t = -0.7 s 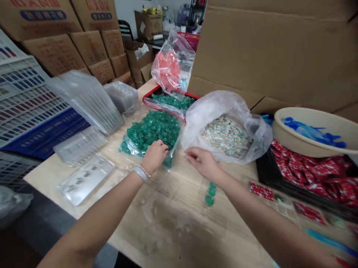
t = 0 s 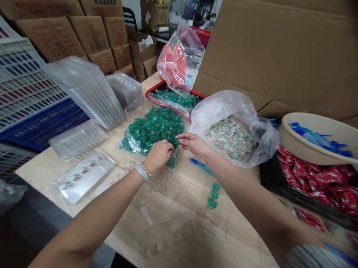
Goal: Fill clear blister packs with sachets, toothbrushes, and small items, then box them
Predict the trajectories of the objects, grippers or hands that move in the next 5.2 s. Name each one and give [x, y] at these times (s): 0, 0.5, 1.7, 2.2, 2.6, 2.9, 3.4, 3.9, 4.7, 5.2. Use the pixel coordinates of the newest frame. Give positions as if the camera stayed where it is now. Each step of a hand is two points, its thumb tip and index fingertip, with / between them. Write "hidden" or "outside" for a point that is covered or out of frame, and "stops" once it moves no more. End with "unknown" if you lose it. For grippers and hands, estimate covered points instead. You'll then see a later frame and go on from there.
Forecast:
small green packet: hidden hidden [221, 214] [213, 213] stops
small green packet: hidden hidden hidden [215, 225] [224, 224] [243, 219] [253, 252] [222, 238] hidden hidden
left hand: [172, 152]/[174, 152] [167, 144]/[168, 146] [210, 212]/[211, 203] [210, 220]/[207, 205] [210, 210]/[212, 205] [226, 201]/[227, 202] [238, 236]/[233, 233] [209, 218]/[207, 221] [216, 230]/[220, 220] [218, 233]/[221, 224]
right hand: [178, 141]/[177, 138] [179, 143]/[177, 138] [222, 219]/[219, 217] [221, 217]/[216, 210] [218, 214]/[215, 208] [236, 208]/[232, 202] [234, 227]/[232, 229] [221, 227]/[216, 229] [222, 236]/[214, 224] [226, 229]/[222, 227]

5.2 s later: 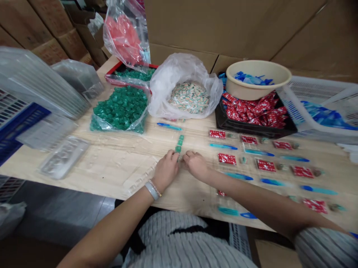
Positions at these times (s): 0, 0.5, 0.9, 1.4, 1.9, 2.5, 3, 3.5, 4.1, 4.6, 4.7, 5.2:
small green packet: hidden hidden hidden hidden hidden [160, 162] [158, 168] [173, 168] stops
small green packet: hidden hidden hidden hidden hidden hidden hidden hidden [150, 166] [150, 173] [152, 173] [159, 172]
small green packet: hidden hidden hidden hidden hidden hidden hidden hidden hidden [137, 177] [141, 179] [148, 179]
left hand: [177, 163]/[180, 158] [177, 163]/[181, 158] [174, 157]/[177, 152] [129, 101]/[129, 100] [120, 94]/[123, 91] [147, 173]/[152, 169] [147, 177]/[154, 171] [143, 176]/[150, 165] [139, 174]/[142, 168] [136, 182]/[138, 173] [137, 182]/[140, 174] [138, 187]/[142, 182]
right hand: [186, 162]/[184, 162] [181, 158]/[181, 159] [185, 129]/[184, 132] [139, 58]/[138, 55] [137, 96]/[136, 99] [161, 163]/[157, 162] [159, 170]/[154, 169] [154, 172]/[149, 167] [148, 171]/[146, 169] [145, 178]/[143, 173] [141, 183]/[136, 178] [146, 182]/[145, 179]

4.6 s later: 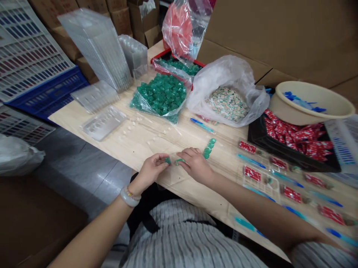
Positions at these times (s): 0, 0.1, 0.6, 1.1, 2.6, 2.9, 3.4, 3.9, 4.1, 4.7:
small green packet: [179, 161] [180, 161] [186, 163] [192, 164] stops
small green packet: [167, 160] [171, 163] [173, 166] [185, 164] stops
left hand: [171, 164]/[170, 157] [173, 164]/[173, 158] [166, 170]/[170, 166] [170, 125]/[172, 121] [185, 113]/[182, 118] [180, 149]/[181, 149] [177, 159]/[178, 155] [178, 160]/[184, 157] [178, 160]/[180, 160] [178, 163]/[180, 163]
right hand: [177, 164]/[174, 158] [176, 166]/[170, 160] [174, 168]/[173, 165] [186, 148]/[181, 138] [183, 117]/[184, 115] [186, 157]/[182, 156] [181, 161]/[178, 160] [182, 159]/[180, 161] [182, 158]/[179, 159] [186, 157]/[183, 160]

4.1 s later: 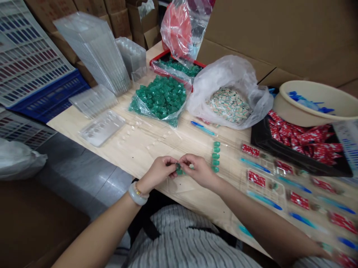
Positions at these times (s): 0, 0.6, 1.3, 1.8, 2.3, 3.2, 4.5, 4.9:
small green packet: hidden hidden [176, 163] [173, 172] stops
small green packet: hidden hidden hidden [155, 167] [157, 161] [151, 142] [148, 148] [151, 147]
left hand: [178, 167]/[180, 168] [178, 171]/[180, 171] [173, 161]/[176, 161] [159, 171]/[161, 162] [156, 160]/[157, 156] [151, 141]/[147, 140] [146, 154]/[147, 143] [146, 139]/[147, 131]
right hand: [182, 166]/[179, 167] [186, 164]/[184, 166] [182, 164]/[179, 164] [174, 174]/[173, 176] [169, 162]/[168, 163] [149, 143]/[151, 140] [151, 150]/[148, 149] [160, 124]/[161, 127]

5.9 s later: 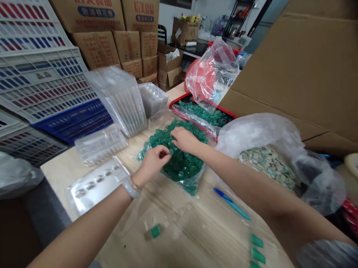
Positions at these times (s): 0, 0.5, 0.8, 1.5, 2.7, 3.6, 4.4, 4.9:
small green packet: hidden [186, 220] [164, 231] [169, 238] stops
small green packet: hidden [158, 206] [151, 220] [156, 222] [180, 233] stops
left hand: [172, 156]/[170, 155] [164, 210]/[160, 212] [159, 226]/[156, 225] [159, 235]/[157, 234] [195, 107]/[194, 102] [168, 137]/[172, 137] [177, 222]/[182, 214] [186, 219]/[191, 215]
right hand: [174, 142]/[172, 139] [184, 222]/[187, 221] [164, 236]/[162, 228] [165, 234]/[160, 224] [189, 138]/[185, 136] [183, 146]/[187, 147] [187, 214]/[184, 212] [191, 218]/[195, 217]

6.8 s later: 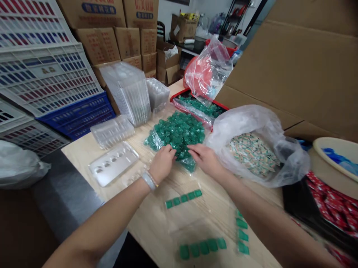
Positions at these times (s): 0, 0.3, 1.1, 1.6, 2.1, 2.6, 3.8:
small green packet: hidden hidden hidden [137, 167] [140, 169] [142, 169] [153, 184]
small green packet: hidden hidden hidden hidden hidden [155, 165] [164, 170]
left hand: [175, 158]/[176, 157] [173, 140]/[175, 140] [167, 144]/[168, 142] [138, 170]/[138, 165] [141, 172]/[139, 169] [140, 170]/[140, 167] [153, 183]/[155, 186]
right hand: [193, 152]/[188, 149] [180, 135]/[178, 135] [173, 146]/[175, 145] [153, 159]/[149, 159] [151, 158]/[150, 159] [156, 168]/[151, 164] [155, 187]/[149, 179]

